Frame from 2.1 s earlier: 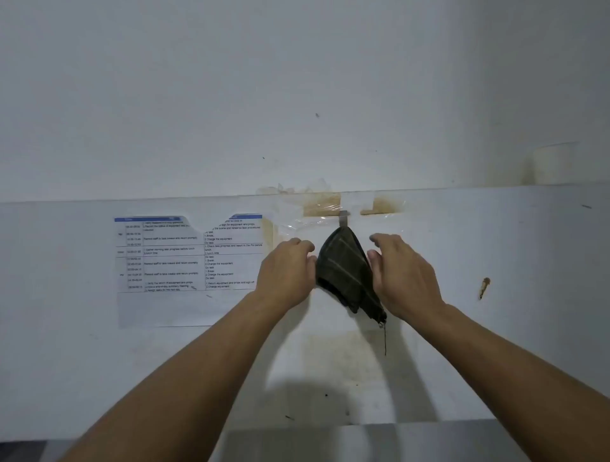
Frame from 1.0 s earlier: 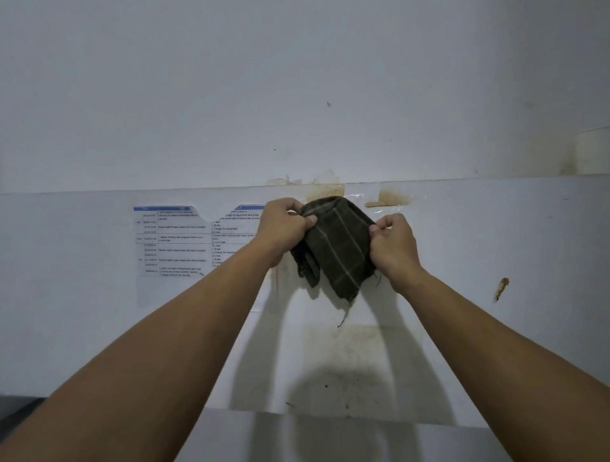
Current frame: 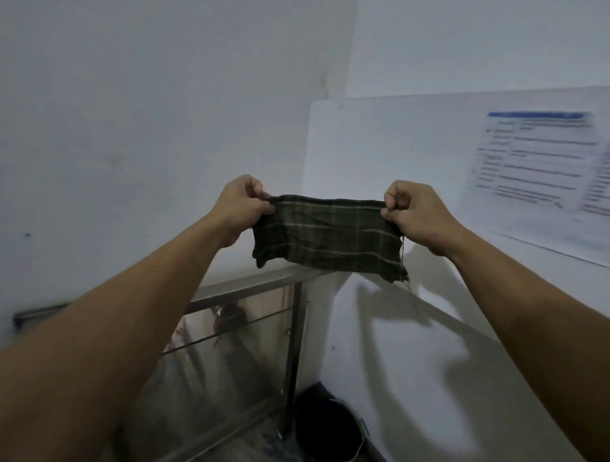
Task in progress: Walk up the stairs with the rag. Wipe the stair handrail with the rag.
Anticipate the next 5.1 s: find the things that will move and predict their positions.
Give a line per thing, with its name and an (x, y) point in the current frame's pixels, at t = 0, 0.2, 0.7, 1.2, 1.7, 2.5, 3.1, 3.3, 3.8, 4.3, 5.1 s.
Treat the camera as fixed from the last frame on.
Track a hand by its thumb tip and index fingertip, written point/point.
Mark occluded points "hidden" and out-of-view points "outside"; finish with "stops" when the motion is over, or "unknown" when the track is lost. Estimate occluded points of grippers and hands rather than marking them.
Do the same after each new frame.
dark green plaid rag: (330, 235) (223, 231) outside hidden hidden hidden hidden hidden hidden hidden hidden
left hand: (267, 212)/(265, 198) (155, 217)/(161, 217) outside unknown
right hand: (388, 216)/(386, 212) (280, 207)/(259, 209) outside unknown

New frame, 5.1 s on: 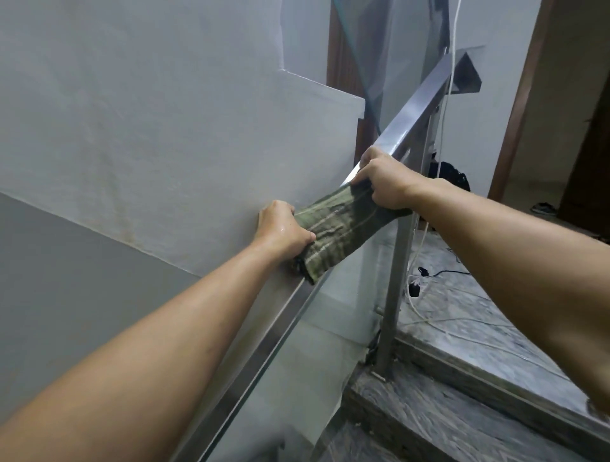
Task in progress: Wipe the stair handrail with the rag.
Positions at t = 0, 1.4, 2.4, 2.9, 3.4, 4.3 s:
dark green plaid rag: (341, 227) (286, 288) outside outside hidden hidden
left hand: (317, 234)/(297, 236) (285, 319)/(256, 279) outside outside unknown
right hand: (373, 193)/(355, 189) (316, 270)/(293, 233) outside outside unknown

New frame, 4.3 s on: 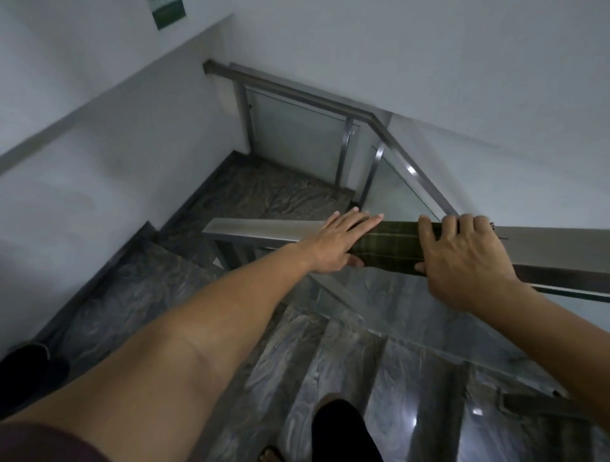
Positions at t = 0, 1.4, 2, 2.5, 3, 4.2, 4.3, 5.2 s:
dark green plaid rag: (391, 246) (222, 231) (216, 228) (212, 229) (218, 241) (231, 247) (229, 248) (252, 235)
left hand: (361, 261)/(377, 212) (217, 243)/(224, 213) (198, 228)/(223, 214) (212, 233)/(231, 226) (217, 242)/(233, 247) (233, 239)/(247, 244) (233, 240)/(243, 244) (260, 242)/(272, 249)
right hand: (415, 261)/(428, 217) (222, 241)/(232, 216) (222, 238)/(237, 220) (201, 232)/(213, 222) (213, 242)/(209, 238) (225, 249)/(222, 267) (225, 251)/(221, 268) (242, 220)/(245, 234)

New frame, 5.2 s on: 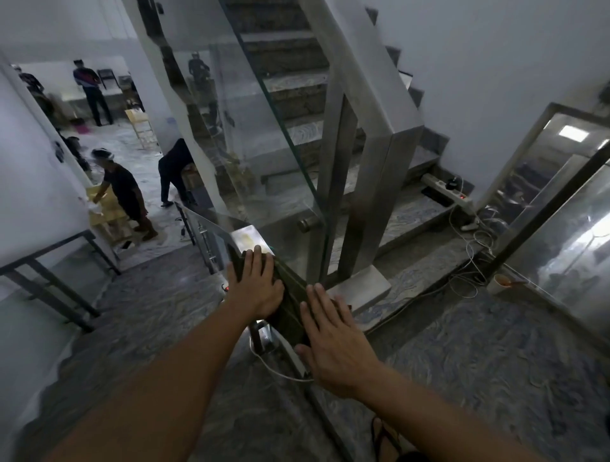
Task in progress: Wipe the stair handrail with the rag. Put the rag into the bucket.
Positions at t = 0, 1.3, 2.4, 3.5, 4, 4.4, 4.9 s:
dark green plaid rag: (288, 300) (262, 262) (325, 308) (448, 267) outside outside outside
left hand: (282, 276)/(269, 249) (252, 242)/(240, 229) (319, 317)/(295, 288) (429, 268)/(427, 267) (592, 190)/(584, 193) outside outside
right hand: (292, 343)/(303, 303) (253, 306)/(261, 269) (359, 329)/(340, 309) (481, 274)/(466, 263) outside outside outside

